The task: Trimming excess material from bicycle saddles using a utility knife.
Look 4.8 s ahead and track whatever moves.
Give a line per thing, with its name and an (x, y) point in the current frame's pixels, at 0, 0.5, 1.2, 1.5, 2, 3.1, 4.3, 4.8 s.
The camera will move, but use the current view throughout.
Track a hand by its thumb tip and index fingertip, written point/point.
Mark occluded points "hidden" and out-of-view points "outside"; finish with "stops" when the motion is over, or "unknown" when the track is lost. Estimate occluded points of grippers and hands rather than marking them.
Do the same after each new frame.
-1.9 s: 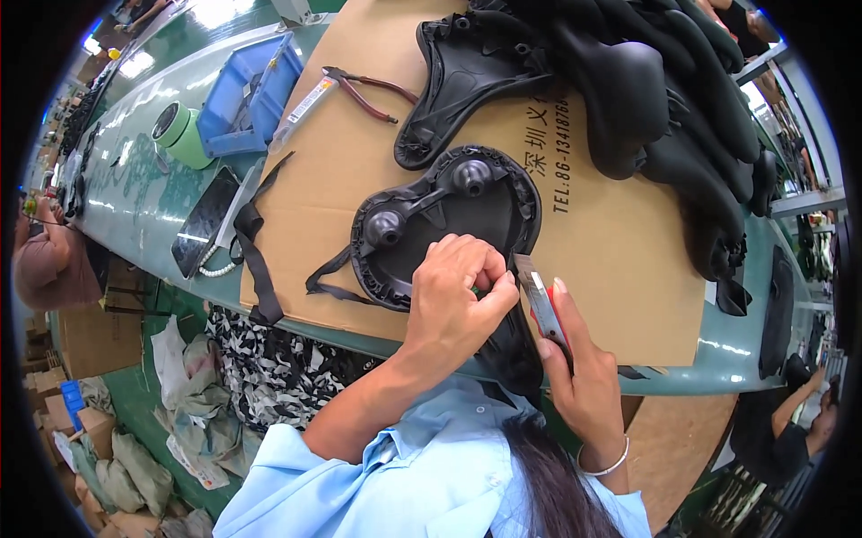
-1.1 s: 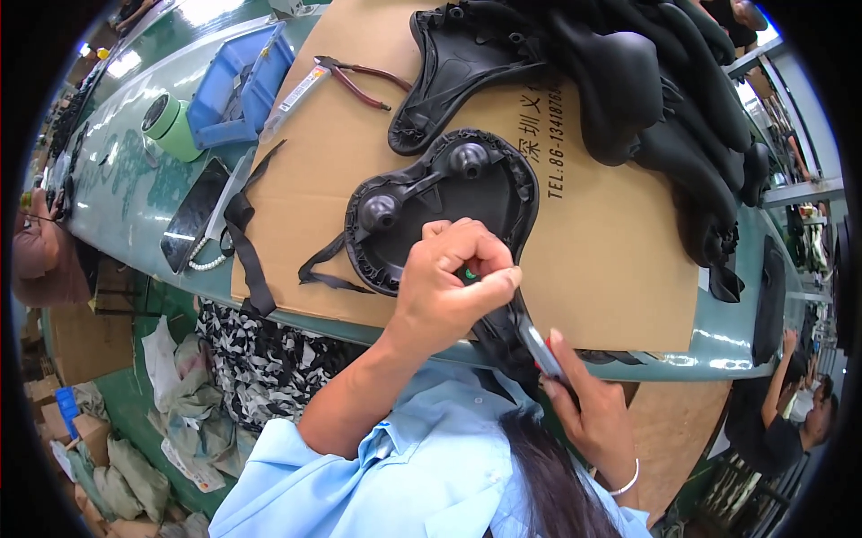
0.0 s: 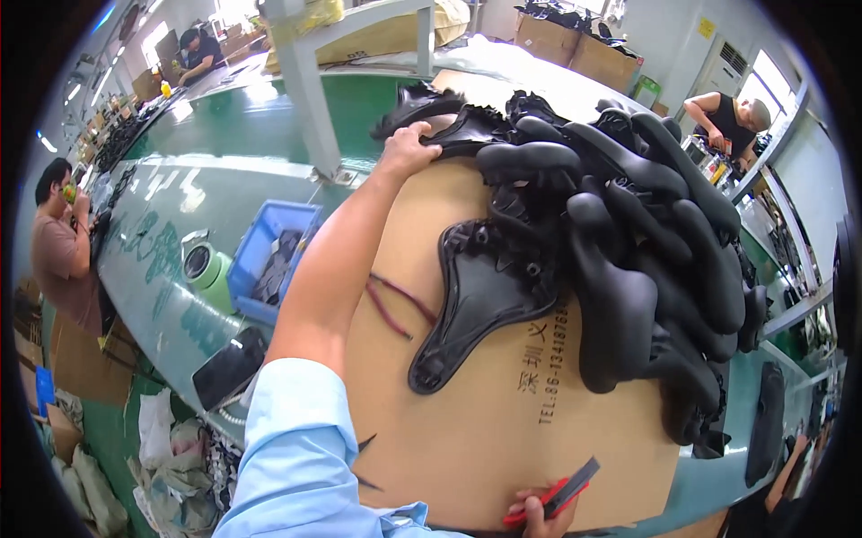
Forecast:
red utility knife: (555, 495) (541, 503) (579, 494) (557, 489) (528, 521) outside outside (556, 451)
black bicycle saddle: (465, 130) (456, 123) (501, 459) (466, 466) (469, 474) (472, 479) (490, 487) (480, 518)
left hand: (440, 150)/(430, 131) (437, 166)/(418, 168) (509, 516)/(491, 513) (511, 483)/(496, 484) (498, 500)/(486, 499) (472, 505)/(469, 497) (545, 452)/(546, 440) (412, 493)/(403, 478)
right hand: (527, 498)/(548, 482) (511, 496)/(530, 486) (519, 504)/(532, 485) (539, 510)/(557, 487) (535, 533)/(539, 502) outside/(502, 534) outside (524, 479)/(545, 445)

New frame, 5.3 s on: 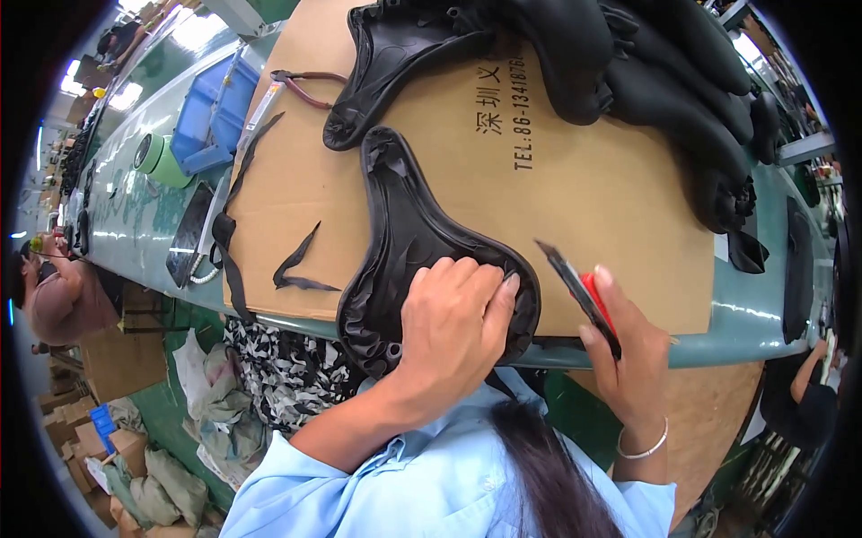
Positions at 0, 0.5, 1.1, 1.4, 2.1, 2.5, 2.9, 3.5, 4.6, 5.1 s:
red utility knife: (586, 296) (572, 322) (578, 305) (568, 274) (555, 261) (548, 311) (558, 291) (598, 256) (600, 218) (599, 276)
black bicycle saddle: (424, 262) (401, 278) (390, 249) (457, 183) (471, 147) (448, 176) (424, 188) (433, 276) (342, 261) outside
black trim strip: hidden hidden hidden (530, 214) (543, 146) (498, 182) (525, 177) (416, 178) (416, 149) (416, 149)
left hand: (513, 288)/(495, 295) (494, 307)/(483, 323) (519, 277)/(506, 280) (540, 115)/(528, 160) (541, 87)/(523, 114) (480, 54)/(500, 66) (516, 147)/(501, 150) (426, 159)/(444, 186) (418, 244)/(420, 200) outside
right hand: (584, 323)/(601, 263) (587, 361)/(577, 305) (587, 340)/(604, 279) (566, 312)/(585, 252) (545, 302)/(571, 244) (550, 341)/(568, 278) (558, 310)/(561, 264) (611, 279)/(599, 217) (528, 265)/(591, 197) (571, 279)/(593, 257)

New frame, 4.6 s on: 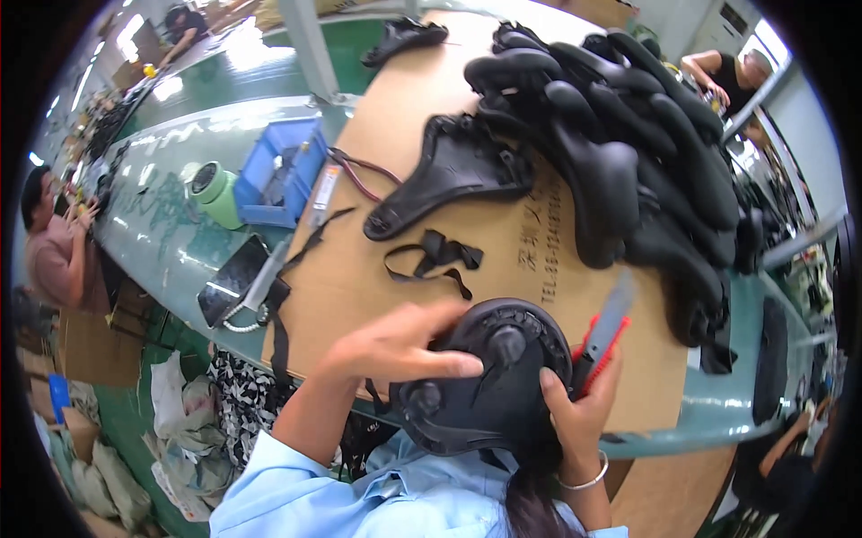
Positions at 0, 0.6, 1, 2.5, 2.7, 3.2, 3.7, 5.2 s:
red utility knife: (599, 343) (590, 382) (586, 376) (569, 424) (564, 461) (555, 445) (612, 451) (565, 288)
black bicycle saddle: (485, 383) (391, 37) (391, 37) hidden hidden hidden hidden hidden
black bicycle saddle: (455, 168) (455, 168) (473, 257) (503, 330) (508, 330) (515, 334) (513, 332) (481, 343)
left hand: (468, 353)/(467, 315) (431, 47)/(422, 59) (425, 208)/(416, 188) (538, 382)/(528, 381) (545, 368)/(537, 368) (520, 388)/(516, 381) (520, 386)/(515, 381) (409, 365)/(390, 356)
right hand: (543, 375)/(594, 326) (569, 384)/(587, 366) (562, 381)/(577, 362) (571, 449)/(579, 410) (559, 487)/(573, 449) (560, 467)/(574, 438) (613, 466)/(600, 431) (540, 330)/(554, 298)

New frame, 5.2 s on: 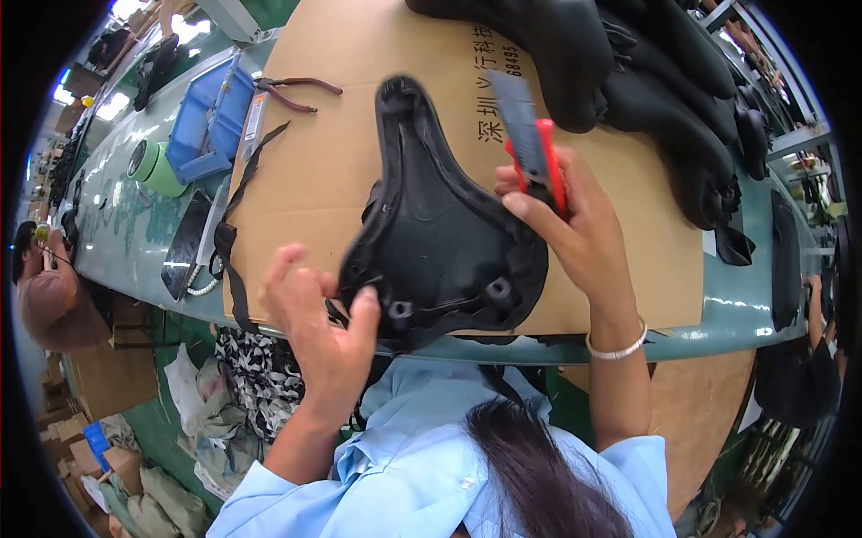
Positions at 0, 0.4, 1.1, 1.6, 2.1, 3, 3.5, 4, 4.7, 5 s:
red utility knife: (532, 151) (597, 266) (564, 303) (555, 249) (556, 253) (548, 318) (573, 264) (566, 340) (683, 259) (619, 261)
black bicycle saddle: (438, 235) (430, 237) (426, 240) (443, 224) (442, 239) (437, 224) (459, 325) (479, 308) outside outside
long black trim strip: hidden hidden (491, 231) (495, 141) (554, 180) (498, 179) (438, 208) (364, 105) (334, 138) (334, 138)
left hand: (359, 281)/(334, 275) (520, 253)/(500, 259) (480, 231)/(482, 252) (503, 56)/(504, 88) (589, 135)/(565, 153) (473, 105)/(450, 130) (416, 155)/(443, 229) (146, 62)/(162, 98) (271, 4)/outside outside
right hand: (509, 205)/(521, 167) (593, 283)/(609, 235) (572, 335)/(581, 277) (556, 278)/(572, 219) (545, 287)/(568, 240) (543, 343)/(558, 291) (588, 283)/(569, 226) (571, 378)/(587, 314) (668, 264)/(710, 234) (591, 270)/(616, 246)

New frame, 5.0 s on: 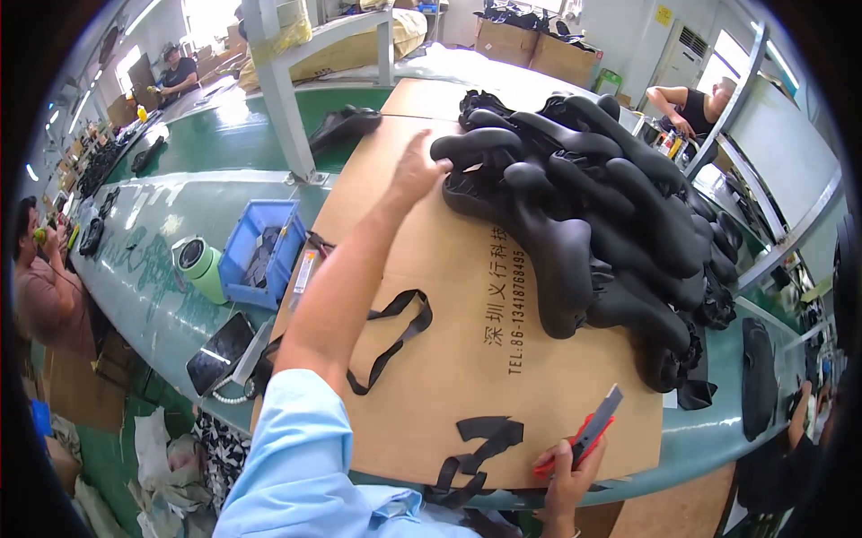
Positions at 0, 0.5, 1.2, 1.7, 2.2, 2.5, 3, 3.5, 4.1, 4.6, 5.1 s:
red utility knife: (586, 434) (565, 440) (563, 459) (548, 426) (530, 441) (551, 480) (561, 491) (530, 483) (562, 481) (467, 506) (546, 406)
black bicycle saddle: (478, 148) (443, 101) (461, 395) (456, 398) (457, 398) (459, 401) (469, 406) (464, 406) (463, 414) (461, 419) (467, 427)
left hand: (440, 158)/(424, 129) (425, 113)/(401, 86) (504, 398)/(477, 396) (506, 404)/(494, 402) (494, 415)/(485, 417) (498, 417)/(489, 418) (464, 448)/(466, 437) (468, 437)/(465, 431) (502, 432)/(495, 422) (514, 411)/(512, 408) (424, 432)/(417, 425)
right hand: (562, 442)/(585, 422) (547, 446)/(565, 429) (538, 472)/(563, 447) (542, 448)/(560, 413) (536, 453)/(537, 418) (557, 500)/(554, 469) (548, 509)/(572, 477) (545, 499)/(518, 471) (561, 495)/(581, 455) (470, 514)/(485, 469) (507, 424)/(522, 404)

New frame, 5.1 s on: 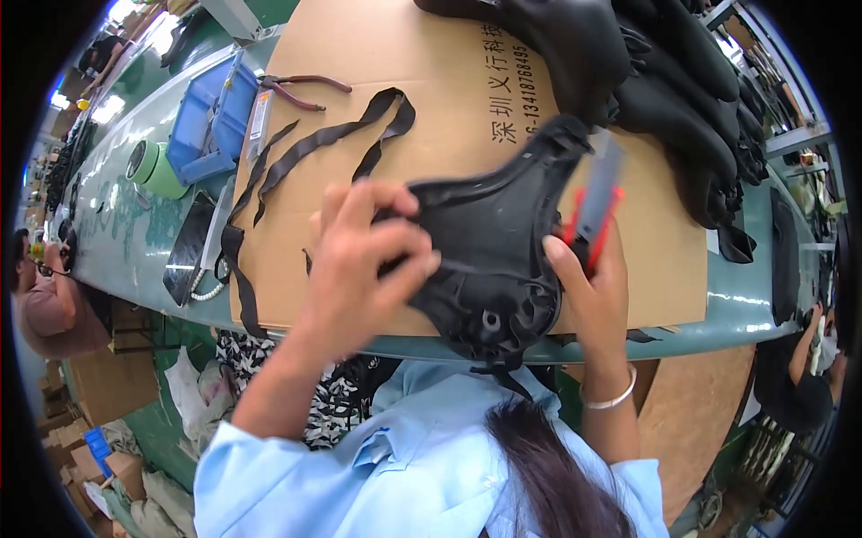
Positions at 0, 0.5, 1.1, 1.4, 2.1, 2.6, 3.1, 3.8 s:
red utility knife: (593, 215) (594, 261) (564, 318) (602, 227) (573, 250) (570, 310) (549, 323) (603, 225)
black bicycle saddle: (492, 242) (435, 244) (440, 242) (463, 224) (459, 216) (474, 229) (457, 196) (526, 294)
black trim strip: hidden hidden (497, 253) (512, 225) (539, 171) (571, 210) (453, 161) (501, 253)
left hand: (432, 258)/(421, 249) (506, 263)/(489, 255) (463, 246)/(458, 240) (537, 201)/(546, 194) (549, 150)/(530, 163) (524, 172)/(539, 148) (460, 59)/(456, 94) (498, 176)/(537, 250)
right hand: (544, 240)/(559, 216) (595, 285)/(597, 230) (585, 364)/(581, 306) (611, 250)/(592, 198) (570, 285)/(578, 231) (566, 335)/(579, 283) (546, 344)/(557, 293) (619, 240)/(585, 206)

